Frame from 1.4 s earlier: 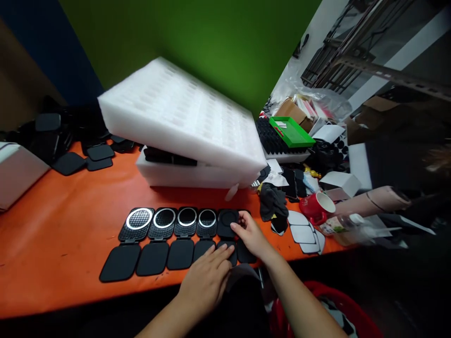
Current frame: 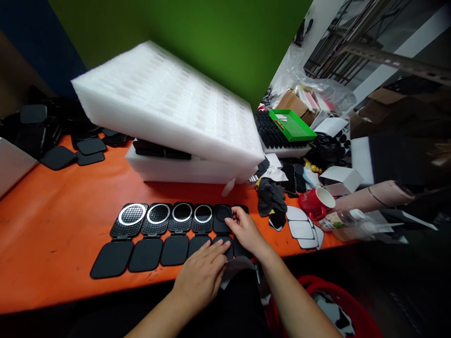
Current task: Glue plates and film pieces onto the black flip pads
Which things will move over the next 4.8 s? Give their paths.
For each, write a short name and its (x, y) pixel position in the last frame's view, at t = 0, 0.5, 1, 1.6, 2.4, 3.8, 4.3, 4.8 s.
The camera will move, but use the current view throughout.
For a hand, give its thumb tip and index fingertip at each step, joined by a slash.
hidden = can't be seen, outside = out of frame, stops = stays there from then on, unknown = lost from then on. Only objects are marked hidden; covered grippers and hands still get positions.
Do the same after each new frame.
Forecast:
white backing sheet: (238, 270) (237, 270) (235, 273) (256, 268) (310, 223) (301, 224) stops
white backing sheet: hidden hidden hidden (264, 162) (264, 162) (264, 162) (262, 164) (276, 171)
left hand: (224, 265)/(228, 264) (223, 265)/(228, 265) (222, 267)/(228, 266) (234, 281)/(234, 272) unknown
right hand: (229, 219)/(227, 215) (229, 219)/(227, 214) (229, 207)/(236, 203) (277, 260)/(273, 259) (310, 234)/(310, 231) (314, 233)/(310, 228) (262, 173)/(262, 163) (286, 182)/(284, 179)

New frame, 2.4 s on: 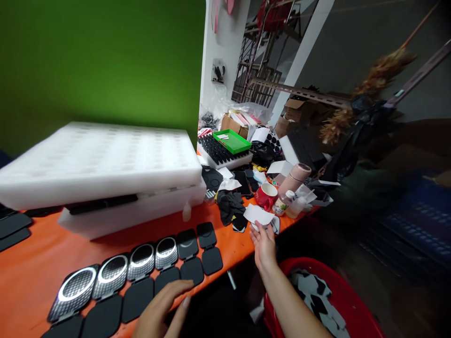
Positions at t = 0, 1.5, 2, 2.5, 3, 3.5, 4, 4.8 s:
black square adhesive pad: hidden hidden hidden hidden (155, 301) (201, 248) outside (152, 257)
white backing sheet: (211, 178) (211, 178) (210, 182) (216, 185) (157, 321) outside outside (168, 311)
right hand: (260, 225)/(263, 223) (268, 222)/(265, 219) (214, 189)/(212, 180) (227, 191)/(227, 189) (170, 297)/(165, 284) (212, 238)/(214, 237) (174, 305)/(174, 303) (169, 252)/(173, 255)

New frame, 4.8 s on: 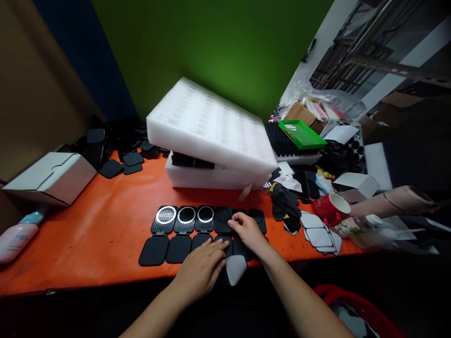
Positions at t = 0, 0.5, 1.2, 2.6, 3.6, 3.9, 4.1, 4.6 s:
black square adhesive pad: hidden hidden hidden (213, 276) (205, 218) stops
white backing sheet: (235, 269) (235, 272) (234, 272) (210, 264) (218, 262) stops
left hand: (224, 264)/(229, 262) (224, 261)/(229, 260) (224, 260)/(228, 261) (206, 261)/(203, 278) (202, 258)/(206, 259) stops
right hand: (231, 221)/(232, 224) (231, 221)/(232, 224) (229, 219)/(230, 223) (237, 266)/(230, 267) (210, 218)/(213, 207) stops

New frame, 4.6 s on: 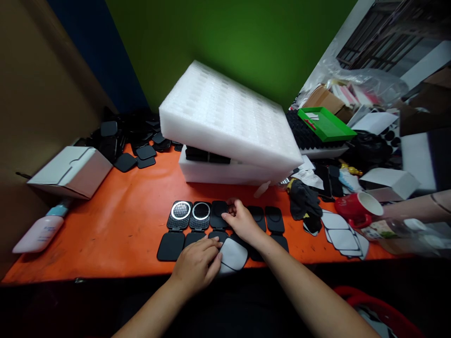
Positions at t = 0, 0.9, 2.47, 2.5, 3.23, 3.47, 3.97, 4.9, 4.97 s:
white backing sheet: (232, 256) (228, 254) (340, 230) stops
black square adhesive pad: hidden hidden hidden hidden (242, 238) (229, 246) (239, 265) (221, 217) (212, 215)
white backing sheet: hidden hidden (294, 164) (294, 164) (243, 255) (230, 265) (231, 272) (207, 266) (208, 264)
left hand: (219, 255)/(224, 255) (219, 256)/(222, 257) (190, 242)/(190, 228) (190, 242)/(190, 228) (238, 268)/(242, 249) (231, 262)/(233, 256) (229, 285)/(231, 291) (195, 278)/(204, 273) (195, 273)/(204, 270)
right hand: (225, 214)/(226, 203) (230, 199)/(230, 199) (291, 176)/(294, 168) (287, 174)/(292, 165) (264, 279)/(258, 272) (242, 268)/(231, 253) (247, 258)/(239, 258) (225, 221)/(228, 221) (217, 218)/(220, 218)

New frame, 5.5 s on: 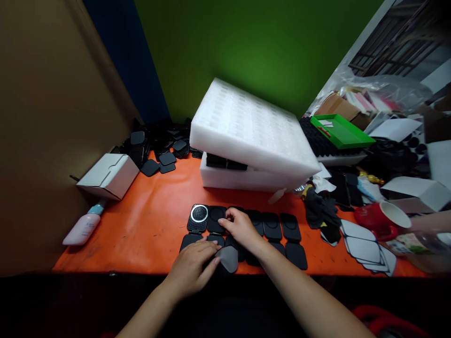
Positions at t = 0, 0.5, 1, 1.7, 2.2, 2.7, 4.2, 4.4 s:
black square adhesive pad: hidden hidden hidden hidden hidden hidden (199, 278) (204, 263)
white backing sheet: (228, 259) (228, 258) (229, 257) (228, 257) (228, 256) (228, 256) (203, 263) (200, 259)
left hand: (217, 261)/(223, 250) (216, 259)/(223, 250) (217, 259)/(223, 249) (216, 258)/(223, 250) (217, 259)/(222, 251) (217, 258)/(222, 250) (202, 259)/(196, 277) (195, 258)/(184, 275)
right hand: (221, 220)/(224, 220) (221, 220)/(225, 221) (221, 219)/(224, 221) (221, 219)/(223, 223) (221, 219)/(222, 222) (219, 218)/(223, 218) (209, 280)/(206, 272) (219, 250)/(217, 251)

